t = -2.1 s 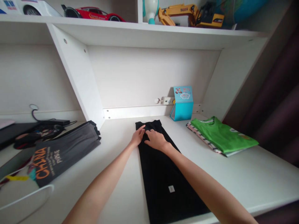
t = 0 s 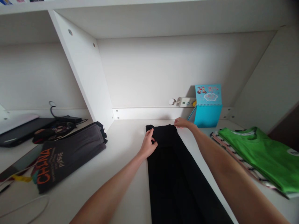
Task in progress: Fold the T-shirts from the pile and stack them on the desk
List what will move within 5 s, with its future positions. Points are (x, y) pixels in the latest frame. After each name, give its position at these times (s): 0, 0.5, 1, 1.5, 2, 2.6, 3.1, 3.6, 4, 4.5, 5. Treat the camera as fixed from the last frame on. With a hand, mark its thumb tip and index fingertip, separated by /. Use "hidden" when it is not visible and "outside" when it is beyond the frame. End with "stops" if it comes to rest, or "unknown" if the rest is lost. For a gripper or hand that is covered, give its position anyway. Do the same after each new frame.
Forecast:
black T-shirt with white lettering: (178, 174) (177, 175) (182, 188) (182, 207) outside (171, 166) (169, 162) (189, 132) (199, 208) (192, 195) (181, 184)
left hand: (156, 143)/(155, 128) (162, 144)/(161, 136) (163, 146)/(156, 134) (172, 156)/(168, 143) outside (155, 142)/(155, 139) (155, 138)/(154, 137) (159, 114)/(160, 107) (150, 154)/(159, 152) (160, 174)/(164, 167) (159, 169)/(154, 154)
right hand: (173, 126)/(174, 125) (166, 132)/(167, 129) (169, 145)/(172, 135) outside outside (178, 140)/(180, 138) (180, 139)/(182, 136) (210, 119)/(211, 113) (212, 203)/(198, 195) (204, 202)/(198, 190) (200, 187)/(198, 167)

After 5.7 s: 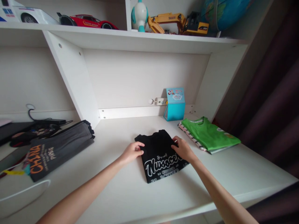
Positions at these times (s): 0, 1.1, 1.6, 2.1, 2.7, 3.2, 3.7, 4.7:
black T-shirt with white lettering: (160, 156) hidden hidden (203, 131) (206, 132) stops
gray T-shirt with orange CHINA print: (60, 148) (60, 148) (60, 148) (57, 144) (177, 158) (177, 159) (174, 161) (178, 171)
left hand: (144, 152)/(146, 146) (160, 135)/(161, 126) (79, 131)/(75, 128) (78, 114)/(82, 110) (160, 112)/(162, 114) (159, 117)/(158, 115) (156, 122)/(153, 123) (115, 145)/(117, 146)

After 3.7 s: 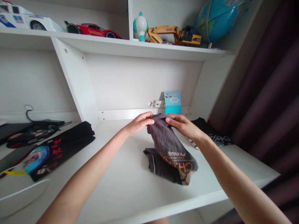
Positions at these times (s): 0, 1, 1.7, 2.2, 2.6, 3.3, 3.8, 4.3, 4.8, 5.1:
gray T-shirt with orange CHINA print: (172, 153) (175, 162) (154, 161) (156, 151) (146, 93) (151, 157) (145, 157) (144, 159) stops
left hand: (156, 122)/(153, 123) (122, 140)/(123, 142) (113, 125)/(114, 124) (112, 127)/(115, 129) (101, 87)/(105, 82) (140, 145)/(143, 143) (120, 137)/(116, 137) (134, 141)/(133, 134) stops
right hand: (165, 120)/(166, 125) (216, 145)/(216, 145) (184, 158)/(178, 151) (193, 131)/(195, 134) (195, 94)/(197, 94) (167, 147)/(164, 144) (160, 149)/(159, 142) (161, 152)/(160, 144) (152, 135)/(154, 130) (153, 134)/(155, 129)

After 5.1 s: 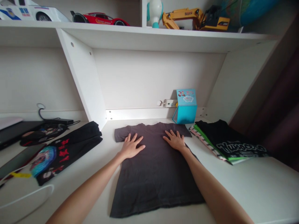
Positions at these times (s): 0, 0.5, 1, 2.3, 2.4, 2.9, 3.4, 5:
gray T-shirt with orange CHINA print: (155, 168) (155, 168) (154, 166) (159, 166) (159, 163) (163, 161) (173, 162) (171, 164)

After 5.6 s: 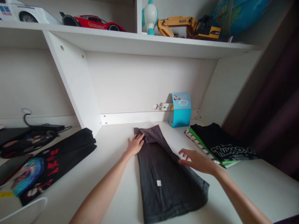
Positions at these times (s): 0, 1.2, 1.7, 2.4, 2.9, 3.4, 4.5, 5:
gray T-shirt with orange CHINA print: (164, 173) (160, 172) (165, 180) (162, 161) (158, 159) (158, 147) (161, 162) (157, 167)
left hand: (143, 141)/(145, 134) (151, 136)/(149, 129) (164, 194)/(161, 162) (147, 145)/(147, 144) (142, 142)/(139, 143) (141, 132)/(139, 131) (159, 171)/(160, 157) (155, 163)/(152, 147)
right hand: (179, 160)/(178, 156) (191, 216)/(178, 187) outside/(188, 204) (171, 139)/(167, 139) (164, 138)/(161, 137) (168, 130)/(168, 129) (186, 152)/(181, 152) (170, 162)/(165, 151)

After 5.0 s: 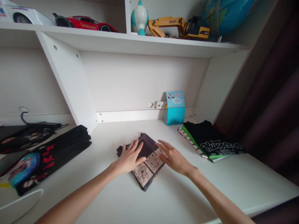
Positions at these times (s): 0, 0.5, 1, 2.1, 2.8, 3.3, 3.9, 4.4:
gray T-shirt with orange CHINA print: (144, 160) (141, 159) (162, 149) (206, 138) stops
black T-shirt with colorful round print: (49, 158) (49, 158) (49, 158) (49, 158) (69, 144) (137, 173) (138, 166) (152, 116)
left hand: (144, 157)/(143, 144) (118, 169)/(131, 163) (140, 148)/(149, 146) (101, 133)/(102, 128) (113, 125)/(116, 124) (142, 164)/(148, 163) (126, 143)/(133, 142) (127, 107)/(129, 105)
right hand: (158, 156)/(154, 146) (156, 152)/(157, 149) (173, 143)/(171, 139) (202, 138)/(202, 136) (181, 142)/(180, 141) (161, 152)/(159, 150) (150, 171)/(151, 162) (205, 110)/(198, 101)

